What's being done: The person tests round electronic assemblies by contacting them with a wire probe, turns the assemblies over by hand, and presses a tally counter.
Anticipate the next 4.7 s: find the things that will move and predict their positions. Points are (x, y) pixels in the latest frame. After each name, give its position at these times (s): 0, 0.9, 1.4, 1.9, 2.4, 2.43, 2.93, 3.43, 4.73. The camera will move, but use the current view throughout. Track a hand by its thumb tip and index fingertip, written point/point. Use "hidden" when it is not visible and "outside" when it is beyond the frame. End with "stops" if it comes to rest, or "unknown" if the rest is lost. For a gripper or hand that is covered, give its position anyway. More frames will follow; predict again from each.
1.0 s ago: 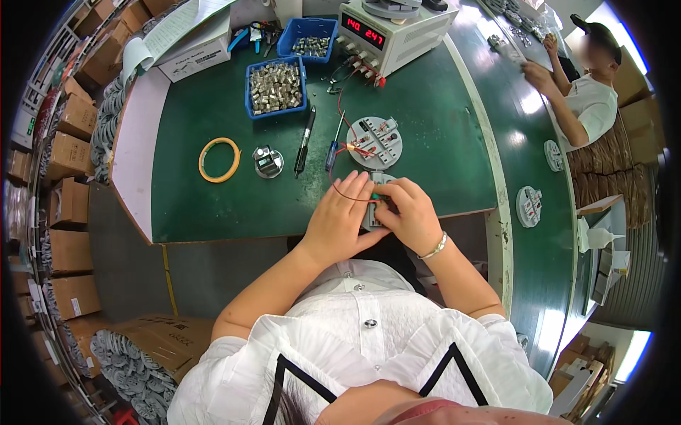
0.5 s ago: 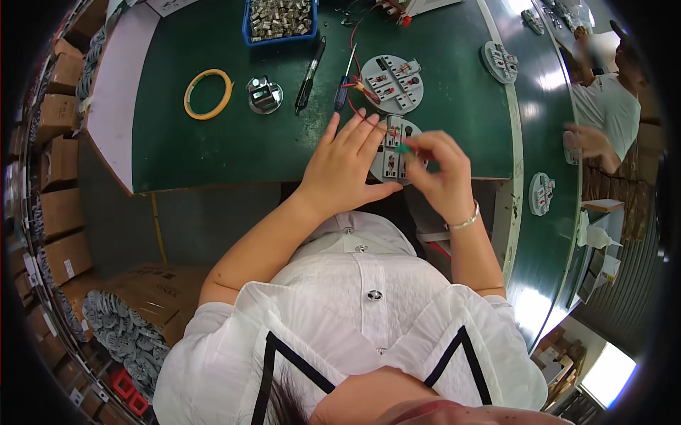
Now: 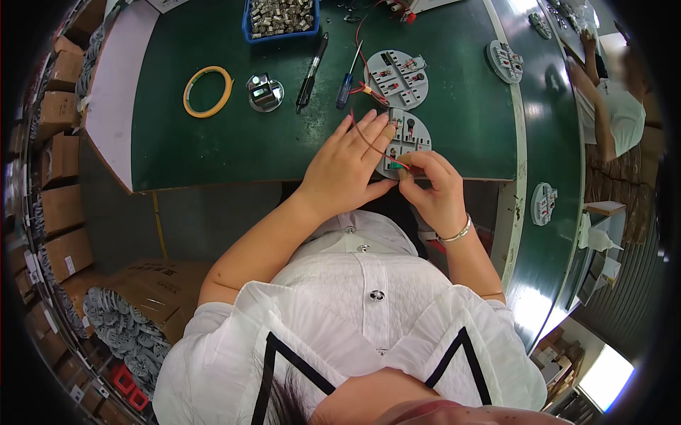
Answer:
round grey electronic assembly: (400, 143) (402, 144) (399, 146) (400, 145) (398, 149) (397, 149) (563, 143) (573, 172) (573, 172)
round grey electronic assembly: (396, 80) (396, 80) (396, 80) (396, 80) (396, 80) (396, 80) (396, 80) (396, 80) (363, 126)
round grey electronic assembly: (504, 62) (504, 62) (504, 62) (504, 62) (504, 62) (504, 62) (504, 62) (504, 58) (472, 159)
green-tipped wire probe: (395, 165) (430, 142) (430, 147) (425, 153) (366, 155) (354, 156) (300, 161) (300, 161) hidden
left hand: (386, 179)/(392, 128) (390, 181)/(392, 126) (391, 180)/(392, 127) (391, 181)/(394, 125) (366, 153)/(361, 118) (356, 146)/(352, 119) (275, 105)/(236, 79) (269, 97)/(243, 68) (350, 154)/(343, 122)
right hand: (400, 177)/(402, 162) (434, 152)/(437, 138) (433, 150)/(432, 135) (433, 162)/(432, 149) (387, 177)/(394, 129) (384, 183)/(391, 128) (555, 141)/(559, 128) (496, 70)/(511, 53) (494, 162)/(496, 143)

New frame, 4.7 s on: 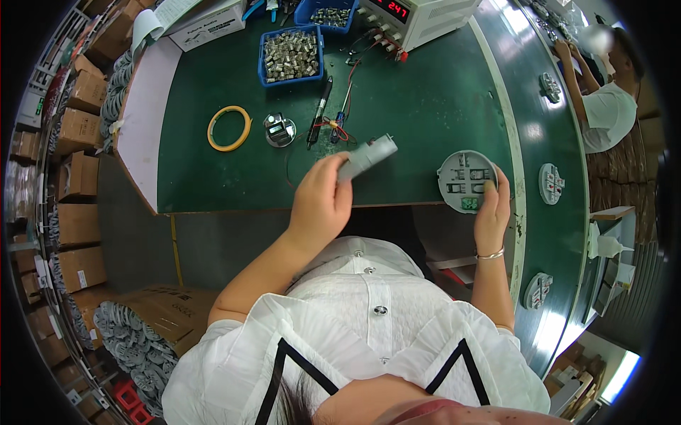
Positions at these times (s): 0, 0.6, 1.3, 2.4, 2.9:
round grey electronic assembly: (365, 158) (359, 173) (357, 180) (377, 171) (378, 173)
round grey electronic assembly: (467, 182) (450, 164) (454, 172) (441, 154) (441, 154)
green-tipped wire probe: hidden hidden hidden (336, 190) (399, 170)
left hand: (355, 184)/(348, 156) (338, 195)/(334, 154) (336, 205)/(332, 160) (316, 175)/(299, 146) (377, 206)/(369, 158)
right hand: (490, 182)/(491, 165) (461, 188)/(457, 166) (467, 201)/(474, 167) (343, 214)/(340, 182) (399, 175)/(398, 159)

